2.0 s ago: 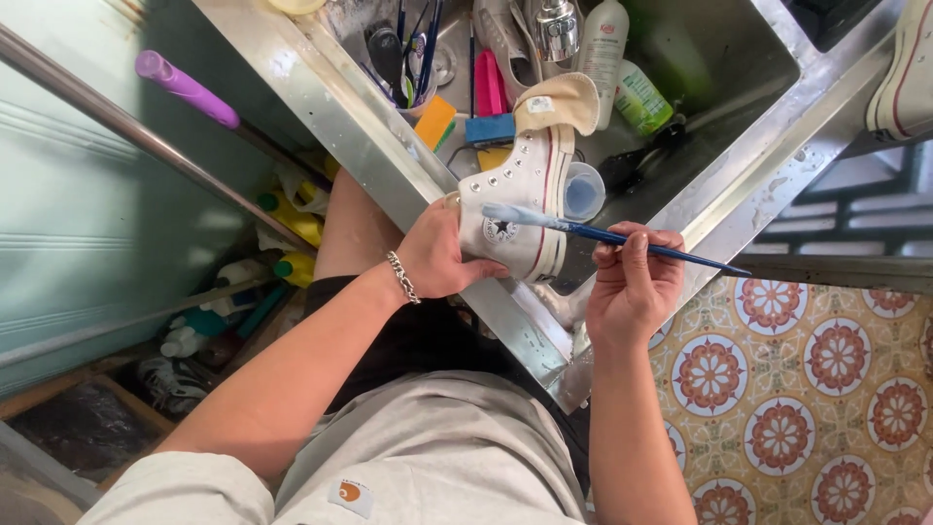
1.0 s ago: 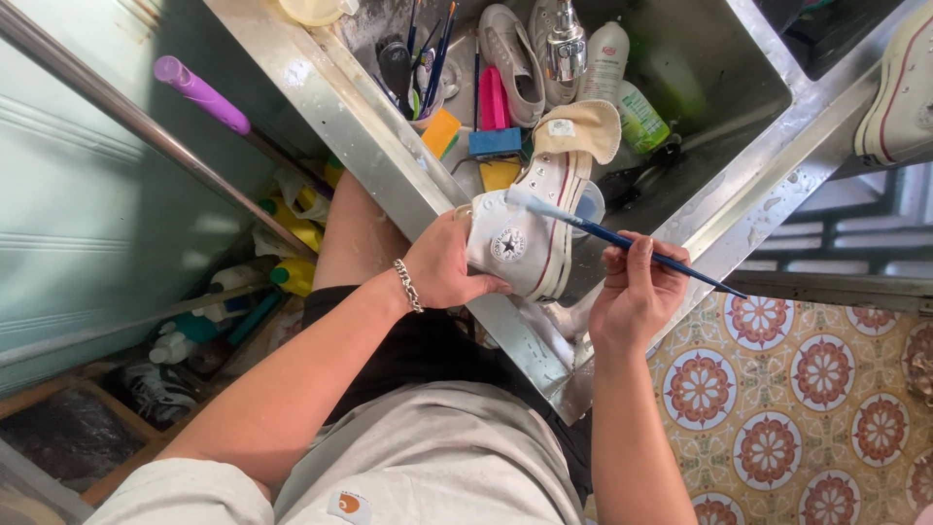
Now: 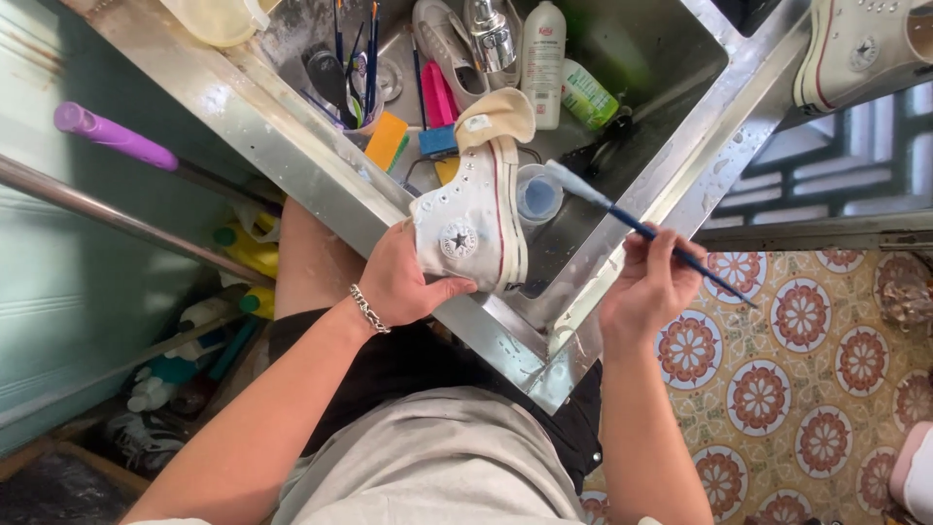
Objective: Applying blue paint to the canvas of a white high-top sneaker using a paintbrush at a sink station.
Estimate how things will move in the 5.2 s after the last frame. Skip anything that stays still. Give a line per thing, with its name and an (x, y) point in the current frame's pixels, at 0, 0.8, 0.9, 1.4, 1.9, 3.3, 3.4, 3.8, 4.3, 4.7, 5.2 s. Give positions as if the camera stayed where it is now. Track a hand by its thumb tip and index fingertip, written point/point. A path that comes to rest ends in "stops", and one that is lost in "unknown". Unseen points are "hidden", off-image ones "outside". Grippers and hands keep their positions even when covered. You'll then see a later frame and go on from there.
white high-top sneaker: (472, 201) (470, 199) (470, 197) (472, 200) (470, 201) (483, 223) (485, 223) (484, 219) (479, 226) (478, 210) (476, 196)
long blue paintbrush: (647, 232) (622, 177) (677, 200) (620, 269) (612, 294) (593, 313) (599, 306) (588, 315) (623, 308) (676, 274) (561, 168)
left hand: (486, 284)/(453, 225) (487, 275)/(449, 234) (493, 270)/(451, 237) (500, 273)/(456, 257) (500, 278)/(459, 258) (482, 310)/(494, 235) (482, 308)/(491, 236) (477, 305)/(487, 232) (482, 309)/(493, 227) (486, 284)/(483, 196) (462, 281)/(477, 187)
right hand: (666, 232)/(670, 242) (605, 175)/(612, 174) (657, 187)/(665, 193) (632, 264)/(636, 273) (628, 286)/(640, 294) (609, 308)/(615, 332) (610, 305)/(616, 329) (601, 307)/(609, 335) (627, 303)/(631, 330) (675, 263)/(679, 290) (546, 183)/(544, 183)

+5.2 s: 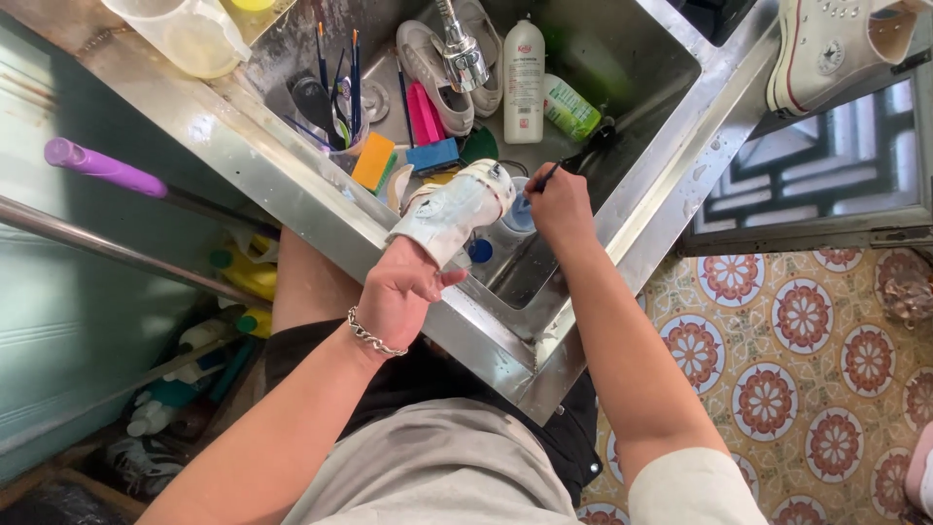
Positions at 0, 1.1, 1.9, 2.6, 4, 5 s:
white high-top sneaker: (453, 209) (493, 212) (493, 219) (496, 229) (439, 184) (475, 185)
long blue paintbrush: (545, 178) (603, 280) (597, 281) (600, 291) (550, 175) (604, 223)
left hand: (440, 291)/(456, 199) (463, 310)/(498, 202) (456, 322)/(497, 227) (480, 341)/(511, 237) (457, 223)/(438, 168) (415, 185)/(458, 142)
right hand: (532, 193)/(530, 192) (625, 283)/(634, 301) (621, 286)/(628, 299) (621, 279)/(632, 296) (533, 185)/(538, 183) (635, 227)/(643, 242)

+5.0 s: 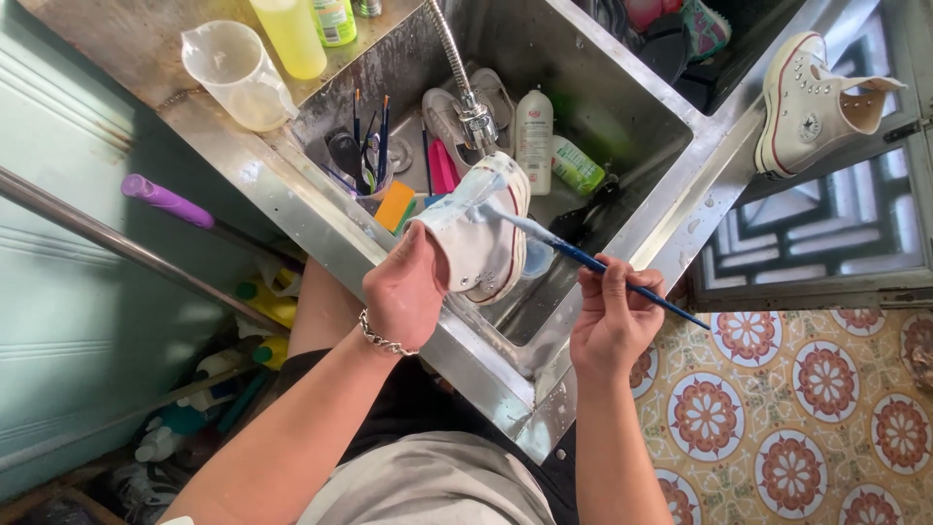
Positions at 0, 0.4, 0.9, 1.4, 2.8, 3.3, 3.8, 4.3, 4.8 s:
white high-top sneaker: (478, 226) (477, 234) (481, 234) (475, 238) (426, 217) (409, 211) (436, 208) (461, 217) (456, 219)
long blue paintbrush: (598, 267) (599, 276) (573, 298) (589, 286) (590, 240) (562, 228) (602, 269) (558, 289) (579, 284)
left hand: (426, 223)/(466, 190) (422, 230)/(463, 198) (402, 216)/(466, 190) (396, 213)/(464, 195) (356, 217)/(398, 191) (335, 222)/(395, 189) (333, 212)/(398, 179) (357, 212)/(443, 186) (354, 211)/(439, 190)
right hand: (626, 272)/(634, 285) (619, 285)/(626, 302) (600, 294)/(611, 312) (604, 287)/(614, 305) (572, 230)/(586, 238) (545, 230)/(554, 233) (636, 271)/(638, 282) (589, 290)/(598, 294) (596, 290)/(607, 300)

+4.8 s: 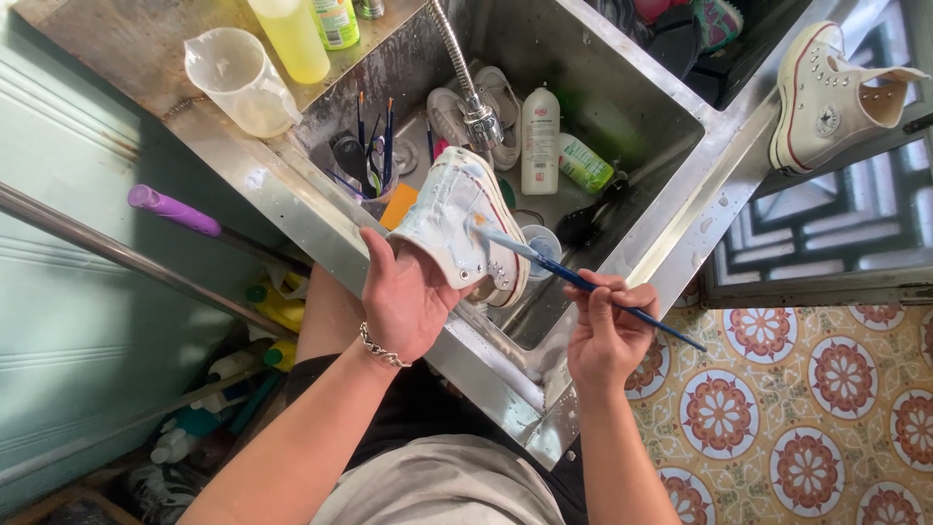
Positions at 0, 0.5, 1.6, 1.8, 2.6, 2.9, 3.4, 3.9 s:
white high-top sneaker: (461, 223) (462, 221) (424, 238) (417, 238) stops
long blue paintbrush: (588, 286) (572, 309) (575, 297) (562, 307) (566, 225) (658, 264) (589, 297) (593, 296)
left hand: (357, 219)/(443, 194) (355, 220)/(447, 201) (301, 235)/(398, 213) (300, 233)/(392, 213) (294, 237)/(379, 220) (301, 236)/(377, 216) (299, 238)/(374, 221) (299, 241)/(374, 224)
right hand: (605, 292)/(617, 302) (594, 305)/(606, 317) (588, 297)/(598, 311) (580, 299)/(593, 312) (551, 230)/(557, 231) (660, 253)/(670, 267) (597, 286)/(610, 304) (603, 287)/(614, 305)

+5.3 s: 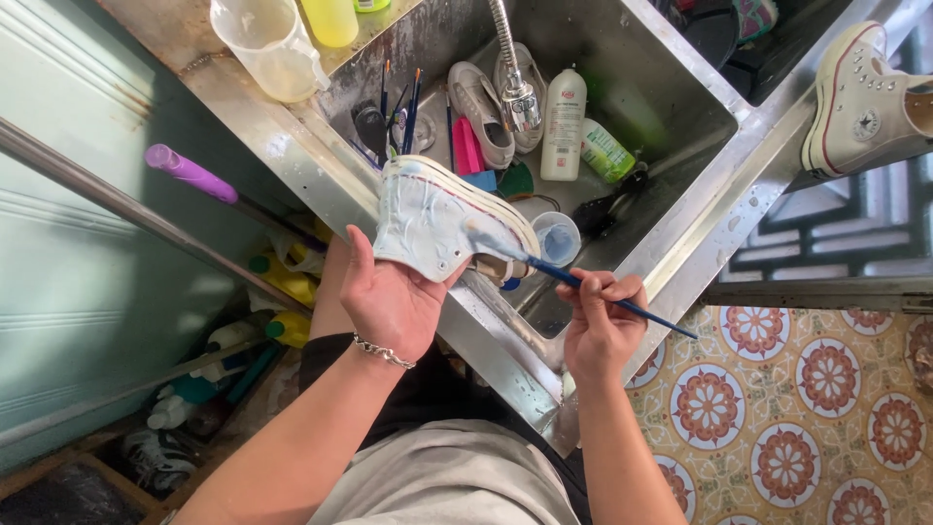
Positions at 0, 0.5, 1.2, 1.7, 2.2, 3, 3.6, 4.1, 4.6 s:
white high-top sneaker: (446, 222) (463, 220) (475, 202) (507, 221) (496, 247) (508, 265) (515, 269) (526, 270) (526, 268)
long blue paintbrush: (586, 286) (588, 285) (636, 281) (585, 224) (698, 274) (615, 300) (619, 281) (643, 273) (636, 285)
left hand: (340, 217)/(412, 195) (371, 212)/(449, 192) (382, 187)/(473, 172) (449, 270)/(504, 198) (489, 383)/(514, 284) (502, 403)/(518, 305) (500, 416)/(523, 319) (514, 428)/(539, 298) (508, 420)/(538, 300)
right hand: (595, 278)/(605, 296) (600, 272)/(610, 288) (655, 272)/(666, 292) (570, 235)/(572, 233) (688, 263)/(706, 280) (625, 301)/(642, 315) (629, 280)/(643, 295) (617, 256)/(638, 278) (625, 273)/(642, 297)

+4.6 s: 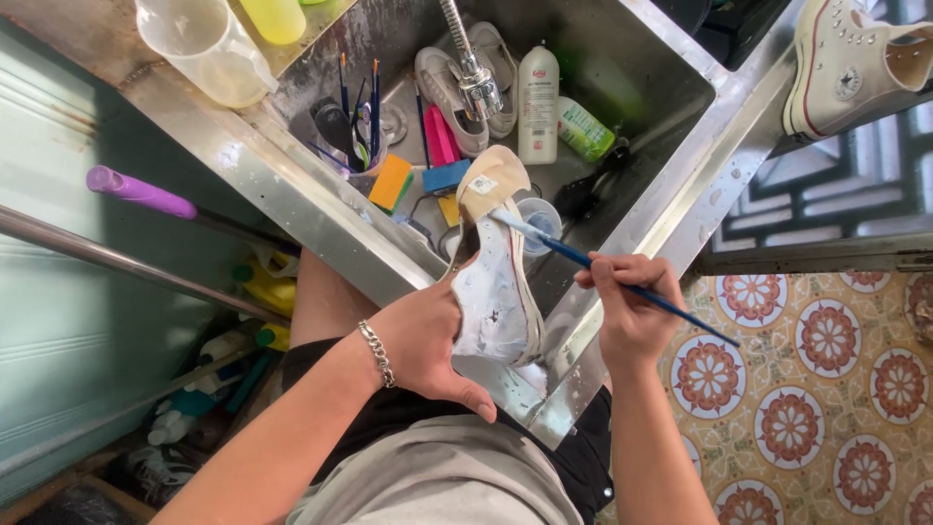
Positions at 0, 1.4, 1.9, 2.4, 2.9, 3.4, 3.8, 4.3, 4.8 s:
white high-top sneaker: (494, 268) (489, 269) (487, 273) (488, 276) (490, 276) (489, 279) (489, 282) (507, 293) (503, 294)
long blue paintbrush: (612, 276) (572, 200) (644, 274) (623, 279) (630, 276) (606, 315) (639, 355) (669, 378) (613, 385)
left hand: (484, 429)/(511, 299) (481, 423)/(500, 314) (481, 423)/(502, 322) (484, 427)/(504, 319) (483, 427)/(501, 315) (483, 424)/(494, 323) (519, 433)/(507, 331) (529, 437)/(515, 339) (530, 437)/(522, 340)
right hand: (600, 264)/(619, 287) (544, 214)/(553, 216) (657, 264)/(677, 273) (620, 263)/(642, 275) (634, 273)/(651, 284) (618, 310)/(636, 319) (637, 345)/(662, 361) (657, 368)/(676, 392) (600, 373)/(621, 392)

